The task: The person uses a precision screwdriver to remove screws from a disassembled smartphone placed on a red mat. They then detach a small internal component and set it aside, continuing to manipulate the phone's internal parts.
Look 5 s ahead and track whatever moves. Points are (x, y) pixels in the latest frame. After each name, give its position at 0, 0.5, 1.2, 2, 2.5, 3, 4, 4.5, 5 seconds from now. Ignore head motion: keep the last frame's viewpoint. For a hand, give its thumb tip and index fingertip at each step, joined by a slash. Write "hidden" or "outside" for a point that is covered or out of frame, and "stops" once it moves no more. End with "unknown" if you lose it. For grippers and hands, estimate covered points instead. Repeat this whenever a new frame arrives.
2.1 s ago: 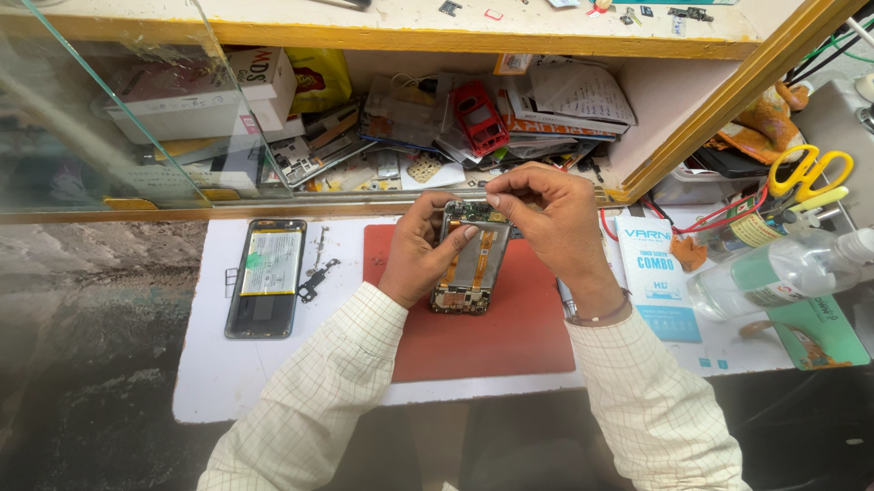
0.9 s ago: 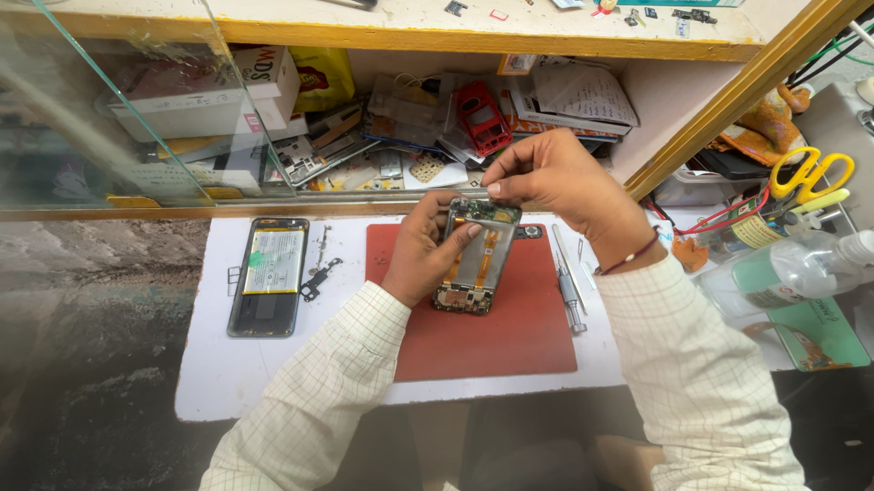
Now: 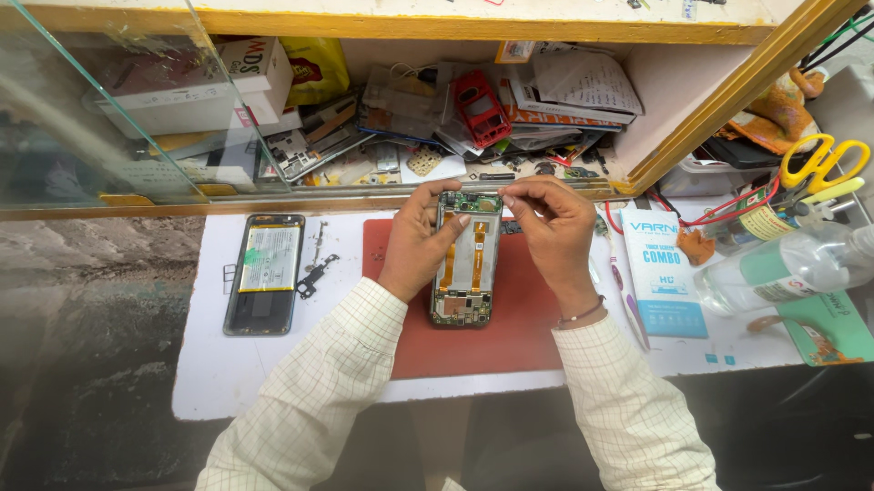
left hand: (467, 219)/(463, 188) (470, 219)/(466, 189) (464, 217)/(460, 187) (466, 219)/(461, 191) (468, 218)/(462, 191) (470, 219)/(463, 196) (471, 221)/(465, 195) (470, 218)/(463, 194) (447, 196)/(461, 192)

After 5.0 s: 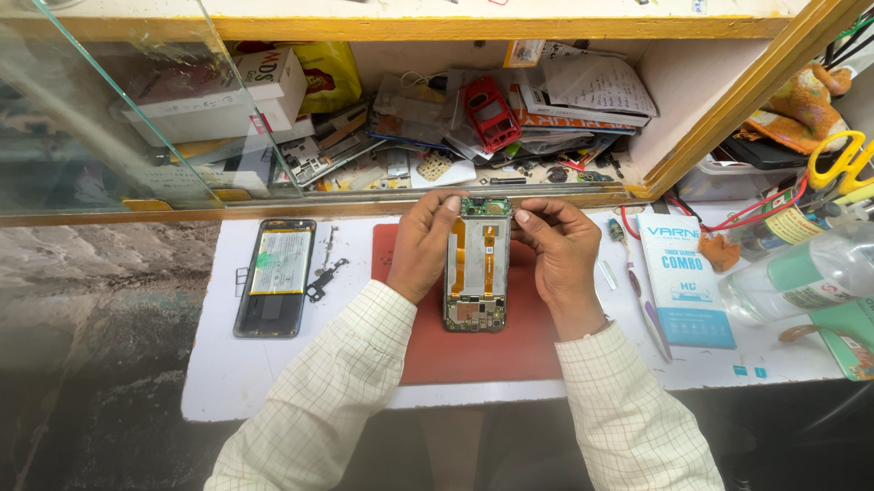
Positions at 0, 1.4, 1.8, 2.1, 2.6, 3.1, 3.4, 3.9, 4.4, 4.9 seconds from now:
opened smartphone chassis with orange flex cables: (478, 265) (476, 264) (475, 264) (476, 264) (479, 263) (479, 265) (481, 266) (481, 268) (470, 273) (473, 284)
left hand: (456, 201)/(471, 197) (439, 209)/(468, 198) (448, 214)/(468, 198) (459, 221)/(469, 190) (462, 221)/(472, 190) (458, 220)/(474, 193) (460, 218)/(474, 192) (461, 217)/(476, 198) (469, 222)/(476, 200) (485, 237)/(490, 224)
right hand: (525, 214)/(527, 204) (522, 216)/(524, 206) (522, 215)/(524, 205) (523, 215)/(526, 203) (525, 214)/(526, 202) (526, 215)/(529, 204) (527, 216)/(531, 204) (527, 219)/(531, 207) (553, 212)/(559, 202) (546, 248)/(551, 239)

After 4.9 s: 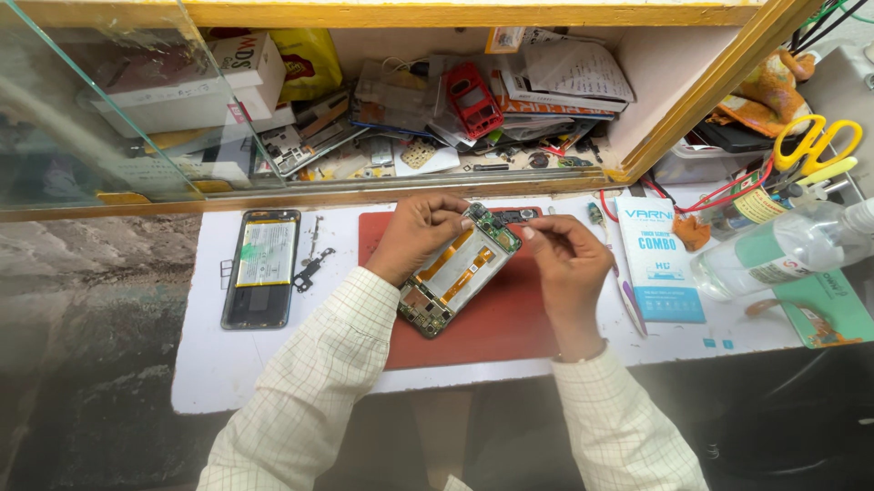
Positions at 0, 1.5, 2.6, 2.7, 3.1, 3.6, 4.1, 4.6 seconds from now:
opened smartphone chassis with orange flex cables: (457, 270) (452, 282) (452, 285) (452, 285) (451, 285) (453, 291) (443, 296) (442, 299)
left hand: (468, 222)/(473, 210) (471, 239)/(474, 235) (474, 242)/(475, 240) (472, 243)/(474, 241) (473, 242)/(475, 238) (472, 259)/(480, 241) (458, 273)/(479, 253) (458, 256)/(470, 245)
right hand: (528, 231)/(533, 223) (504, 233)/(519, 225) (507, 241)/(534, 244) (508, 243)/(537, 247) (514, 228)/(535, 232) (599, 228)/(600, 221) (617, 245)/(612, 232) (627, 308)/(628, 295)

